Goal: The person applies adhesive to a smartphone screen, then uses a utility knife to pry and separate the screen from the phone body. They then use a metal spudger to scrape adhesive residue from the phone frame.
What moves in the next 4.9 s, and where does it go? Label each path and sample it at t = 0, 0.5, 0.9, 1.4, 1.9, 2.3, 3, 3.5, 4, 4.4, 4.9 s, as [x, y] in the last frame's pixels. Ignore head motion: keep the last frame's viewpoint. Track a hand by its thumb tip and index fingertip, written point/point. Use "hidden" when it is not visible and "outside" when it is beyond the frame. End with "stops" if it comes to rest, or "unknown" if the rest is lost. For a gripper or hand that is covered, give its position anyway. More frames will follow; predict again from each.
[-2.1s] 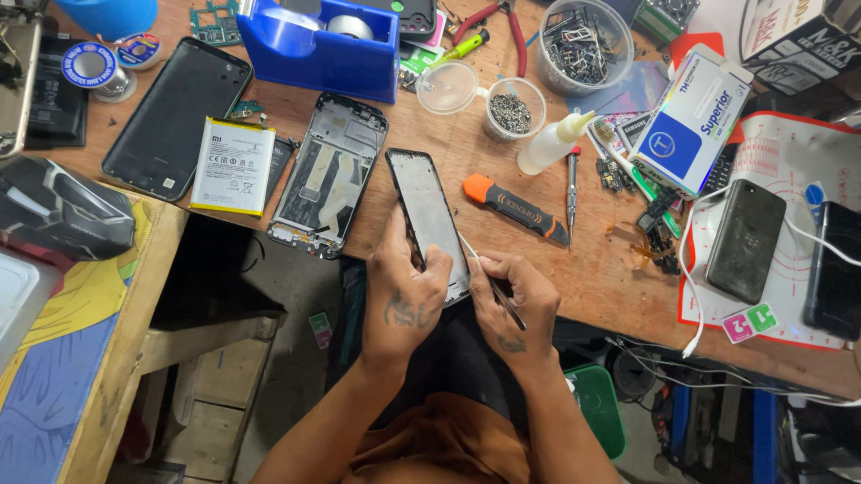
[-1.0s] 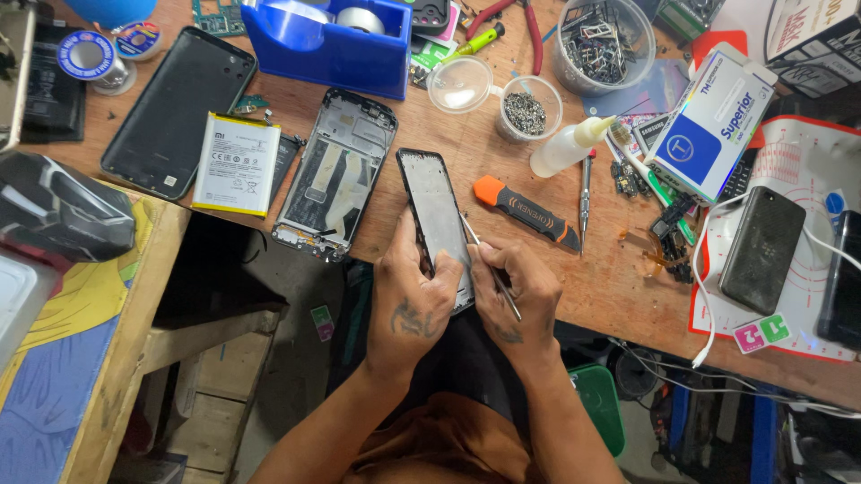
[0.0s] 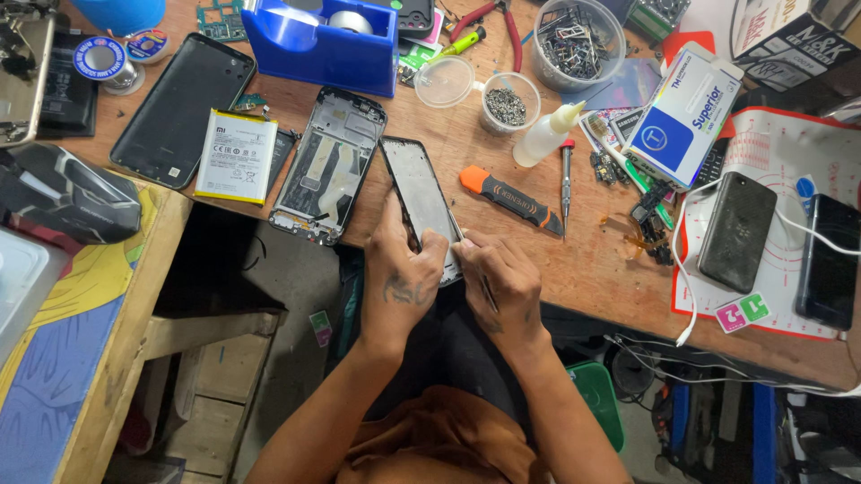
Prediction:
black phone frame with silver plate: [421, 210] [421, 211] [420, 208] [418, 206] [420, 205] [425, 206] [427, 208] [424, 209] [425, 230] [431, 229] [435, 232]
slim metal tweezers: [476, 266] [479, 267] [483, 263] [478, 242] [485, 253] [487, 252] [492, 262] [523, 226] [511, 222] [493, 235] [497, 229]
left hand: [432, 226]/[426, 200] [431, 229]/[425, 195] [429, 225]/[423, 196] [428, 224]/[426, 190] [431, 222]/[429, 191] [433, 225]/[432, 194] [433, 230]/[435, 202] [426, 225]/[432, 195] [423, 253]/[430, 218] [436, 254]/[431, 206] [437, 260]/[432, 211]
right hand: [458, 250]/[466, 248] [462, 255]/[475, 258] [461, 241]/[478, 249] [459, 218]/[469, 227] [465, 231]/[474, 239] [470, 230]/[475, 241] [473, 239]/[480, 249] [497, 213]/[493, 202] [459, 224]/[470, 210] [464, 225]/[472, 221] [455, 222]/[463, 209]

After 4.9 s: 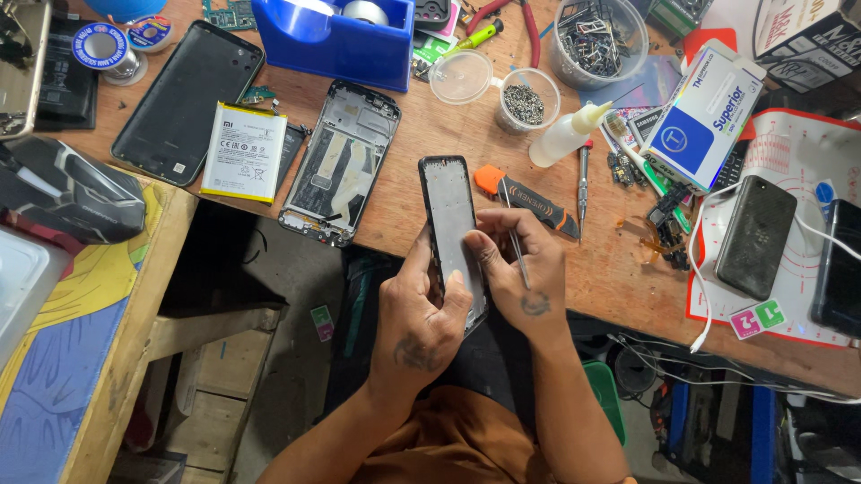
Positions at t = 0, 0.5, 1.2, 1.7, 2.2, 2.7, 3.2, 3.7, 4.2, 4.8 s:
black phone frame with silver plate: [453, 242] [454, 246] [435, 243] stops
slim metal tweezers: [515, 238] [500, 238] [517, 263] [497, 281] [488, 281] [484, 277] [478, 263] [481, 276] [474, 243] [475, 233]
left hand: [455, 271]/[449, 219] [457, 277]/[450, 222] [438, 262]/[437, 225] [443, 264]/[435, 217] [441, 243]/[415, 208] [425, 227]/[394, 171] [426, 224]/[398, 171] [425, 230]/[393, 177] [430, 226]/[401, 173] [428, 227]/[399, 172]
right hand: [472, 230]/[480, 217] [473, 232]/[484, 236] [507, 253]/[486, 235] [479, 262]/[485, 260] [472, 260]/[479, 259] [468, 254]/[478, 253] [461, 240]/[468, 241] [465, 254]/[477, 258] [456, 222]/[464, 219] [455, 213]/[465, 212]

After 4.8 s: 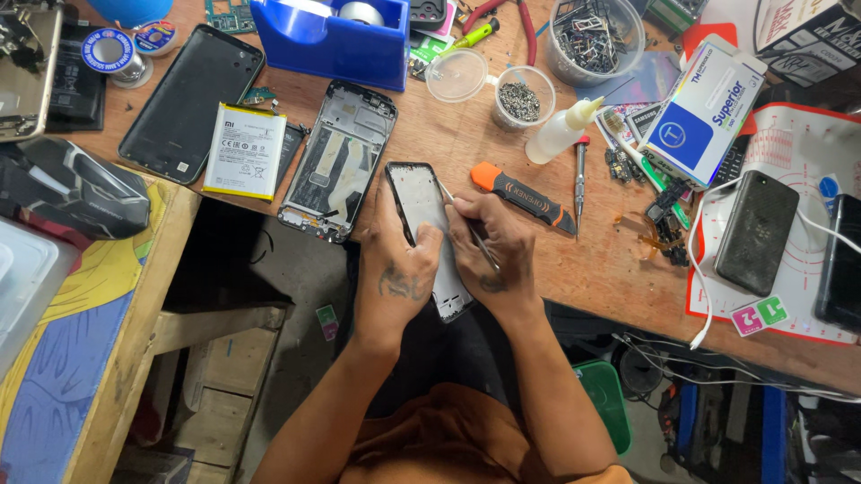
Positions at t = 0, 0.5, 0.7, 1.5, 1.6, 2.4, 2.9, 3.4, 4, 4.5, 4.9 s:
black phone frame with silver plate: [429, 241] [432, 241] [430, 240] [427, 236] [428, 236] [429, 240] [432, 241] [430, 242] [428, 241] [427, 242] [426, 260]
slim metal tweezers: [471, 229] [480, 250] [479, 250] [476, 249] [476, 249] [481, 223] [503, 214] [470, 230] [457, 228] [463, 219] [489, 218]
left hand: [424, 221]/[396, 168] [427, 221]/[396, 170] [424, 222]/[396, 174] [426, 218]/[404, 172] [426, 219]/[403, 170] [424, 222]/[416, 181] [424, 228]/[412, 190] [425, 221]/[415, 190] [423, 224]/[417, 196] [422, 224]/[418, 192] [418, 245]/[405, 188]
right hand: [451, 208]/[461, 207] [462, 231]/[470, 226] [460, 229]/[469, 226] [459, 227]/[468, 226] [458, 226]/[467, 227] [460, 208]/[463, 205] [481, 204]/[489, 194] [450, 211]/[459, 208] [442, 210]/[452, 205] [448, 205]/[456, 199] [461, 204]/[465, 188]

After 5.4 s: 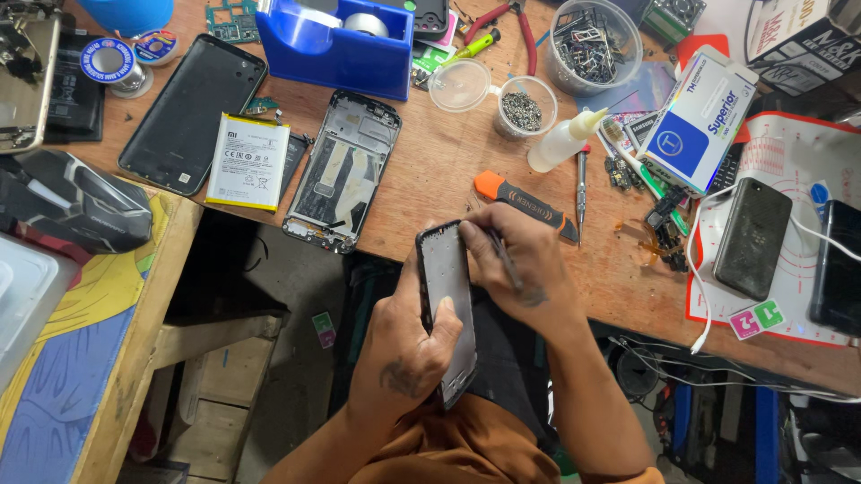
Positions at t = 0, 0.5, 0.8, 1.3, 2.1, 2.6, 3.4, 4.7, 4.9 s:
black phone frame with silver plate: [448, 309] [461, 318] [460, 316] [461, 312] [455, 306] [440, 285] [446, 307] stops
slim metal tweezers: [498, 245] [499, 253] [503, 249] [507, 248] [502, 269] [501, 301] [498, 264] stops
left hand: [447, 302]/[435, 239] [463, 310]/[447, 238] [461, 305]/[452, 244] [460, 299]/[452, 239] [451, 290]/[451, 243] [435, 268]/[434, 240] [441, 292]/[435, 236] [443, 302]/[428, 231] [449, 306]/[429, 232]
right hand: [465, 229]/[470, 226] [474, 238]/[489, 242] [478, 232]/[491, 236] [487, 232]/[494, 236] [483, 253]/[492, 255] [480, 287]/[489, 289] [466, 242]/[476, 243] [473, 251]/[470, 242] [469, 254]/[474, 245]

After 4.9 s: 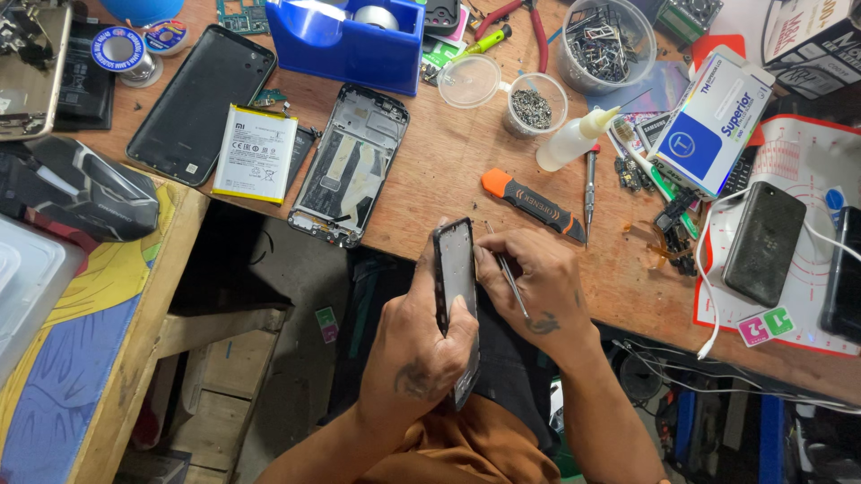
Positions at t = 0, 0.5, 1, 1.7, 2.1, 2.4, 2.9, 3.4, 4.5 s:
black phone frame with silver plate: [457, 309] [459, 310] [457, 312] [464, 317] [462, 317] [460, 316] [459, 313] [455, 315] [466, 329]
slim metal tweezers: [506, 269] [514, 263] [514, 253] [504, 253] [508, 261] [506, 268] [507, 282] [528, 272] [502, 264]
left hand: [456, 304]/[437, 229] [459, 300]/[440, 224] [456, 302]/[440, 232] [464, 303]/[455, 233] [463, 297]/[467, 257] [458, 298]/[465, 258] [457, 295]/[464, 263] [447, 288]/[458, 261] [467, 310]/[473, 266]
right hand: [478, 251]/[482, 243] [486, 251]/[495, 250] [486, 238]/[485, 227] [486, 239]/[497, 242] [487, 244]/[494, 244] [486, 251]/[493, 247] [484, 266]/[490, 260] [502, 242]/[509, 245] [487, 255]/[496, 249]

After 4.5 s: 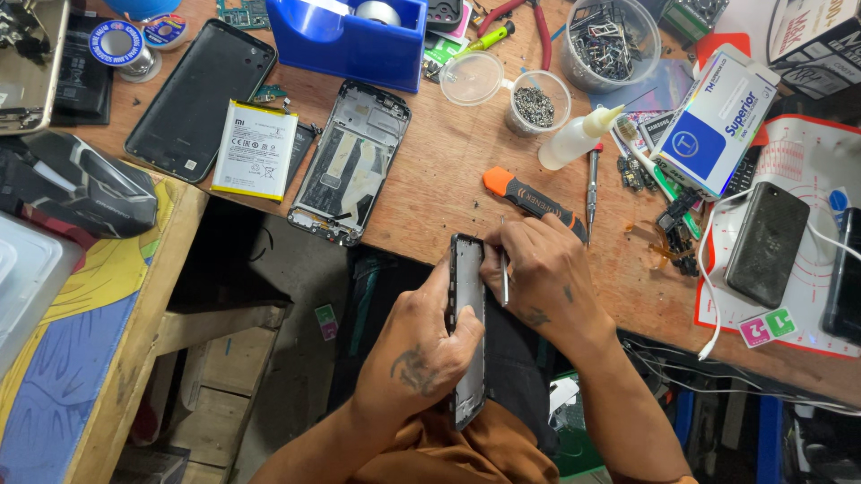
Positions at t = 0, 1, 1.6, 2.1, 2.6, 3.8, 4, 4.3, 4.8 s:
black phone frame with silver plate: [467, 327] [464, 303] [454, 250] [475, 222] [477, 230] [460, 269] [444, 265] [420, 248] [414, 245]
slim metal tweezers: [503, 261] [506, 250] [570, 267] [574, 253] [544, 211] [540, 276] [550, 251] [560, 258] [537, 289]
left hand: [469, 307]/[474, 263] [463, 281]/[474, 246] [456, 231]/[461, 214] [464, 216]/[463, 160] [476, 214]/[473, 224] [521, 296]/[470, 190] [512, 277]/[457, 184] [482, 267]/[446, 180] [467, 262]/[441, 189]
right hand: [488, 252]/[498, 246] [489, 243]/[496, 234] [540, 241]/[541, 259] [554, 238]/[523, 228] [535, 195]/[508, 216] [507, 250]/[510, 233] [533, 252]/[518, 238] [535, 247]/[524, 247] [518, 272]/[523, 270]

